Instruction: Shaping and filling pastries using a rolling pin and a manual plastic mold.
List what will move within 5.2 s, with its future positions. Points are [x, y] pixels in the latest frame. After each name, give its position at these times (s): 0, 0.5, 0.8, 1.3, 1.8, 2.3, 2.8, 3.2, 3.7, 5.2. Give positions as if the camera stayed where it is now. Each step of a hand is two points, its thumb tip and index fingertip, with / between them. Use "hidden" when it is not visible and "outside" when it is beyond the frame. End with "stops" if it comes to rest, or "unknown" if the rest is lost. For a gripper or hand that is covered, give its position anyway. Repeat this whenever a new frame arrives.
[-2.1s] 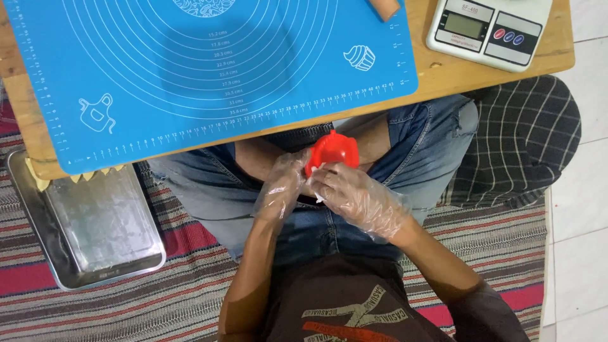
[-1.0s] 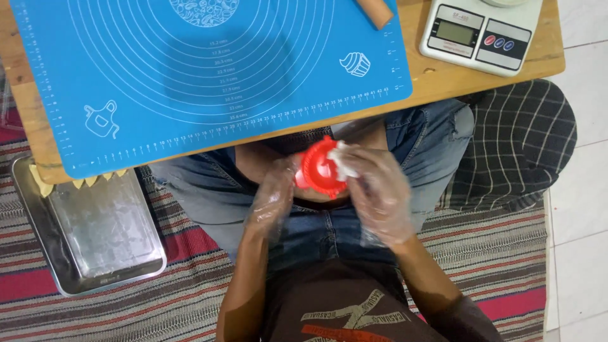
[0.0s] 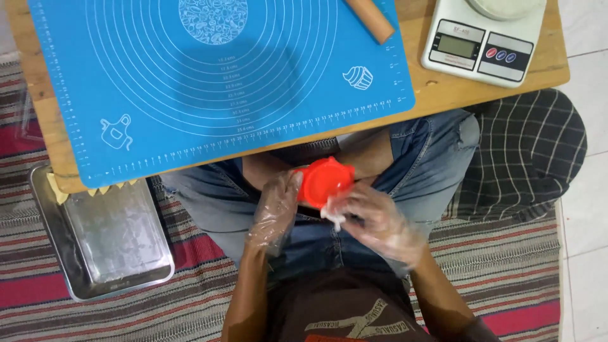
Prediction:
red plastic pastry mold: [325, 182] [279, 145] [280, 75] [275, 85] stops
small crumpled white tissue: [333, 213] [380, 191] [365, 207] [400, 171] [389, 173] [369, 174] [369, 170] [362, 175] [362, 178] [355, 181]
left hand: [301, 179]/[303, 180] [243, 147]/[245, 158] [249, 58]/[248, 57] [289, 150]/[287, 156] [376, 182]/[361, 162] [372, 171]/[368, 161] [368, 181]/[358, 165] [356, 169]/[347, 159] [372, 187]/[360, 164] [356, 183]/[346, 175]
right hand: [341, 212]/[337, 202] [380, 194]/[384, 190] [372, 208]/[373, 206] [408, 180]/[410, 169] [399, 175]/[404, 167] [378, 179]/[383, 168] [372, 174]/[376, 174] [372, 182]/[384, 167] [362, 179]/[375, 168] [355, 192]/[365, 179]

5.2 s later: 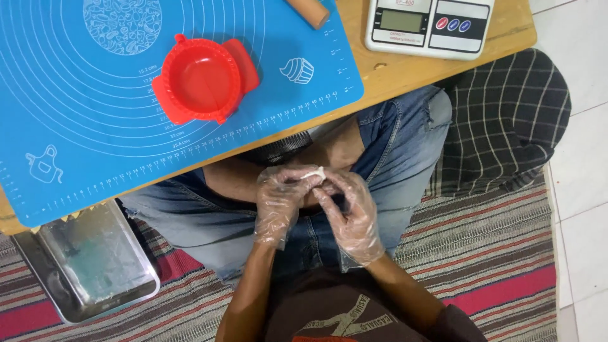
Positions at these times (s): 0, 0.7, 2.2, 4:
small crumpled white tissue: [315, 176] [330, 180] hidden hidden
left hand: [319, 177]/[310, 170] [337, 182]/[325, 176] [348, 118]/[339, 118] unknown
right hand: [313, 189]/[321, 175] [327, 189]/[336, 176] [475, 178]/[496, 169] [474, 170]/[496, 167]

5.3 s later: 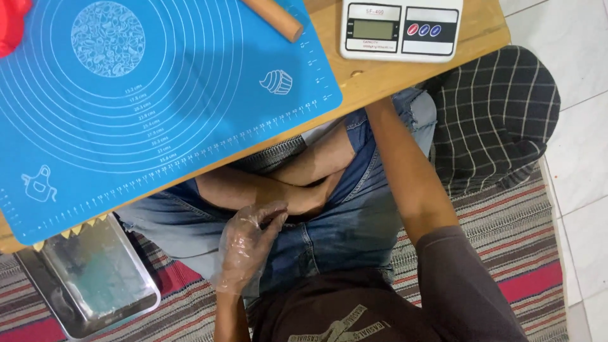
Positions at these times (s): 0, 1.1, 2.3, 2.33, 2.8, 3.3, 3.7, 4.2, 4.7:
folded white tissue sheet: hidden hidden [306, 205] [309, 200] [295, 194] [295, 198] [282, 191] [277, 208] [277, 219]
left hand: [283, 220]/[283, 208] [281, 223]/[277, 214] [250, 186]/[257, 181] [249, 186]/[261, 189] [210, 182]/[250, 176] [256, 191]/[262, 175] [250, 192]/[240, 186] [224, 199]/[233, 170] [257, 212]/[257, 193]
right hand: [345, 134]/[344, 124] [349, 110]/[346, 99] [320, 190]/[322, 162] [320, 189]/[324, 160] [312, 192]/[300, 174] [303, 185]/[308, 153] [305, 185]/[312, 159] [316, 186]/[312, 198] [315, 202]/[288, 162]

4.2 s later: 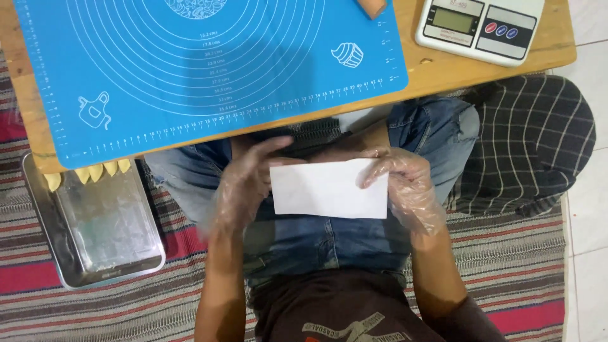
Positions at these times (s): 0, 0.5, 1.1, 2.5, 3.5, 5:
folded white tissue sheet: [329, 188] [341, 194] [336, 167] [476, 152] [323, 163] [361, 161]
wooden rolling pin: [372, 7] [372, 7] [372, 7] outside [284, 221] [256, 233]
left hand: [277, 171]/[288, 146] [323, 184]/[326, 165] [314, 178]/[339, 152] outside [278, 233]/[300, 231] [243, 269]/[239, 238]
right hand: [375, 172]/[365, 184] [382, 184]/[360, 140] [361, 176]/[359, 163] [500, 160]/[506, 149] [327, 192]/[316, 182] [377, 168]/[357, 146]

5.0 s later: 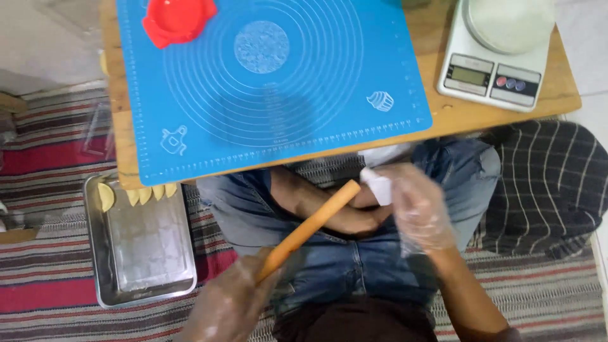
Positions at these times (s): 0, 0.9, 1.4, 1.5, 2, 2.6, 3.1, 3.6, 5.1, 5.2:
folded white tissue sheet: [377, 185] [234, 40] outside [257, 29] [261, 41] [240, 24] [203, 92] [210, 194] [218, 208] [200, 91]
wooden rolling pin: [290, 246] [156, 55] [160, 61] [159, 63] [157, 61] [156, 61] [156, 63] [126, 62] [86, 59] [87, 64]
left hand: [278, 278]/[274, 251] [172, 49]/[178, 78] [172, 50]/[177, 75] [172, 51]/[178, 76] [171, 53]/[176, 79] [172, 52]/[174, 73] [164, 50]/[171, 70] [132, 50]/[119, 40] [87, 51]/[114, 47] [84, 53]/[112, 50]
right hand: [391, 191]/[374, 173] [251, 78]/[225, 68] outside [278, 42]/[253, 31] [270, 53]/[261, 39] [254, 34]/[244, 25] [218, 69]/[195, 67] [215, 161]/[212, 171] [215, 155]/[217, 163] [208, 85]/[215, 97]

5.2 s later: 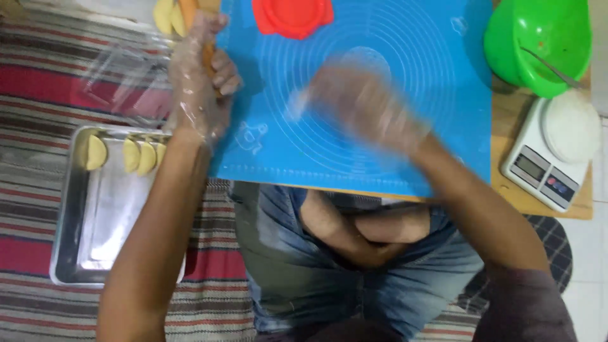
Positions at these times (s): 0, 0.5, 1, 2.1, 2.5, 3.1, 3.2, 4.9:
folded white tissue sheet: [297, 105] [345, 228] [358, 135] [417, 196] [423, 65] [430, 196] [444, 215] hidden
wooden rolling pin: [198, 33] [190, 23] [193, 21] outside outside outside [283, 29] [344, 61]
left hand: [198, 20]/[222, 24] [202, 13]/[212, 23] [202, 15]/[216, 21] [212, 21]/[219, 23] [215, 16]/[223, 19] [243, 11]/[254, 47] [275, 48]/[265, 71] unknown
right hand: [314, 104]/[305, 114] [363, 209]/[348, 207] [390, 130]/[372, 127] [434, 191]/[423, 200] [425, 66]/[420, 68] [439, 183]/[442, 166] [452, 203]/[454, 187] [499, 287]/[507, 280]

